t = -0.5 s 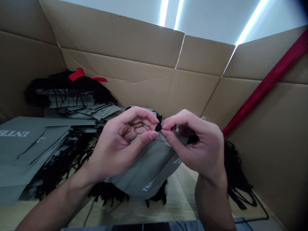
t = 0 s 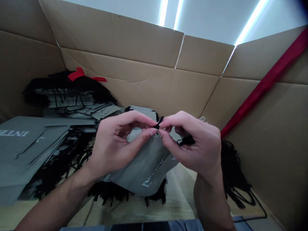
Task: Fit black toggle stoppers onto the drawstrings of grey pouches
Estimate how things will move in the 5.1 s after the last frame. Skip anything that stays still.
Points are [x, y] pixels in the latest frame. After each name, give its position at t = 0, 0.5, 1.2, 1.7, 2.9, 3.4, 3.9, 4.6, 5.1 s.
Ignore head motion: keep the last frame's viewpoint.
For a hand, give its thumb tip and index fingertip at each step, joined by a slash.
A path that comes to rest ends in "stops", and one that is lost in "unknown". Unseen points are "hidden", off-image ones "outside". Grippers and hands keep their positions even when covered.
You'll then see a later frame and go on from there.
grey INTEX drawstring pouch: [143, 167] [143, 169] [146, 172] [143, 172] [145, 160] [136, 181] [135, 175] [130, 189] [122, 189]
grey INTEX drawstring pouch: [172, 162] [175, 165] [172, 169] [172, 166] [171, 162] [180, 176] [171, 168] [172, 171] [170, 167]
left hand: [159, 131]/[157, 126] [151, 138]/[159, 137] [153, 141]/[155, 144] [150, 140]/[154, 140] [159, 129]/[155, 130] [160, 133]/[152, 141] [162, 140]/[155, 147] [147, 133]/[136, 148] [146, 126]/[133, 143]
right hand: [163, 130]/[161, 131] [164, 135]/[161, 133] [161, 140]/[159, 140] [162, 139]/[158, 138] [161, 128]/[161, 128] [163, 126]/[162, 118] [148, 142]/[154, 134] [154, 144]/[153, 123] [157, 132]/[155, 124]

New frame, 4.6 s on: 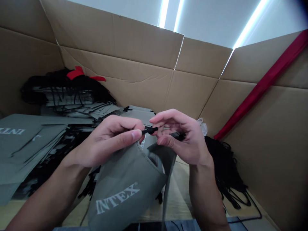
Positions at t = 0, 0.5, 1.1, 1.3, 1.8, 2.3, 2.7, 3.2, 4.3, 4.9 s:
grey INTEX drawstring pouch: [125, 187] [117, 187] [117, 189] [120, 190] [136, 175] [128, 189] [130, 171] [132, 171] [133, 168] [129, 170]
grey INTEX drawstring pouch: [167, 170] [165, 166] [169, 170] [167, 165] [168, 165] [162, 172] [179, 154] [175, 182] [171, 167] [167, 166]
left hand: [144, 132]/[133, 148] [143, 126]/[130, 143] [150, 129]/[138, 145] [151, 133]/[145, 141] [151, 137]/[149, 145] [147, 138]/[146, 147] [144, 129]/[139, 140] [151, 133]/[144, 142] [147, 130]/[143, 139] [152, 134]/[151, 138]
right hand: [150, 143]/[150, 122] [153, 132]/[152, 124] [149, 134]/[153, 128] [151, 131]/[155, 129] [153, 129]/[155, 134] [147, 131]/[153, 137] [197, 106]/[187, 124] [155, 130]/[156, 133] [158, 126]/[157, 121] [154, 127]/[156, 129]

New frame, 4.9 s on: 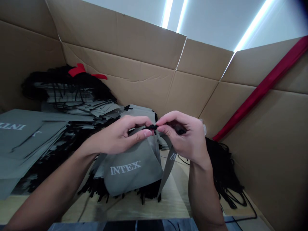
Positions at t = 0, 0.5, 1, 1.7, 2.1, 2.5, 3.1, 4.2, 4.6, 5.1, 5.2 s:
grey INTEX drawstring pouch: [131, 167] [128, 171] [130, 185] [125, 188] [133, 195] [127, 196] [120, 194] [123, 191] [119, 183] [107, 183] [106, 181]
grey INTEX drawstring pouch: [168, 164] [167, 167] [164, 175] [158, 163] [160, 159] [158, 166] [155, 169] [159, 169] [168, 154] [156, 167] [158, 171]
left hand: [154, 133]/[152, 137] [155, 136]/[148, 143] [154, 141]/[140, 153] [156, 128]/[145, 144] [158, 135]/[152, 150] [157, 142]/[147, 155] [155, 140]/[146, 153] [157, 140]/[142, 156] [153, 122]/[140, 138] [150, 120]/[135, 134] [151, 118]/[136, 134]
right hand: [156, 126]/[158, 128] [145, 138]/[151, 133] [157, 136]/[156, 133] [150, 135]/[154, 133] [153, 133]/[155, 136] [153, 137]/[155, 139] [152, 130]/[156, 133] [157, 132]/[155, 134] [176, 112]/[175, 122] [180, 114]/[168, 116] [177, 115]/[168, 120]

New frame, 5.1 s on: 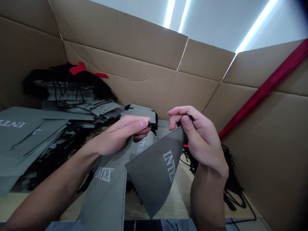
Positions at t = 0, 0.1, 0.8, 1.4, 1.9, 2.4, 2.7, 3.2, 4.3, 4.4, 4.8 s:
grey INTEX drawstring pouch: hidden hidden [126, 135] [135, 128] [140, 124] [144, 148] [139, 152] [140, 148] [124, 159] [126, 156] [127, 158]
grey INTEX drawstring pouch: [156, 168] [159, 172] [174, 167] [171, 164] [186, 175] [180, 185] [172, 190] [185, 199] [169, 184] [166, 184] [173, 181]
left hand: [151, 120]/[135, 134] [152, 118]/[136, 134] [116, 84]/[120, 104] [162, 128]/[161, 117] [138, 106]/[141, 108] [136, 159]/[144, 134] [126, 166]/[140, 144] [128, 149]/[133, 142] [115, 154]/[122, 146] [116, 154]/[123, 146] [124, 157]/[125, 148]
right hand: [181, 114]/[170, 116] [178, 115]/[169, 121] [154, 137]/[160, 138] [151, 132]/[146, 124] [161, 127]/[160, 123] [160, 133]/[162, 141] [158, 141]/[162, 149] [156, 140]/[161, 149] [149, 153]/[143, 147] [144, 154]/[146, 146] [147, 154]/[142, 157]

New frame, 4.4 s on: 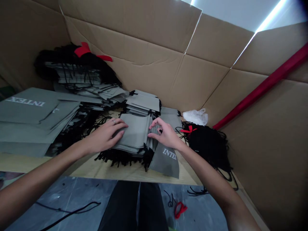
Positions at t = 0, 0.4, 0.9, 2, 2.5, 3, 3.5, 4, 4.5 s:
grey INTEX drawstring pouch: [166, 159] [172, 158] [175, 160] [173, 172] [184, 161] [175, 163] [177, 163] stops
left hand: [124, 132]/[129, 127] [131, 135]/[131, 129] [132, 137]/[134, 129] [130, 142]/[134, 128] [128, 131]/[130, 122] [152, 133]/[143, 126] [147, 131]/[144, 125] [145, 126]/[141, 121] [146, 126]/[143, 123]
right hand: [148, 134]/[150, 128] [150, 135]/[147, 136] [153, 136]/[150, 139] [152, 134]/[153, 124] [163, 130]/[166, 133] [157, 119]/[158, 118] [152, 127]/[153, 126] stops

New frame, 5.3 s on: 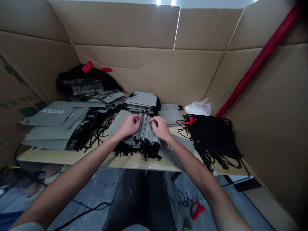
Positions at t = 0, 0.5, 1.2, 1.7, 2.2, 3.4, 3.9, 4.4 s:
left hand: [144, 121]/[141, 118] [145, 122]/[142, 118] [146, 124]/[144, 120] [146, 125]/[144, 121] [147, 126]/[144, 122] [147, 125]/[145, 119] stops

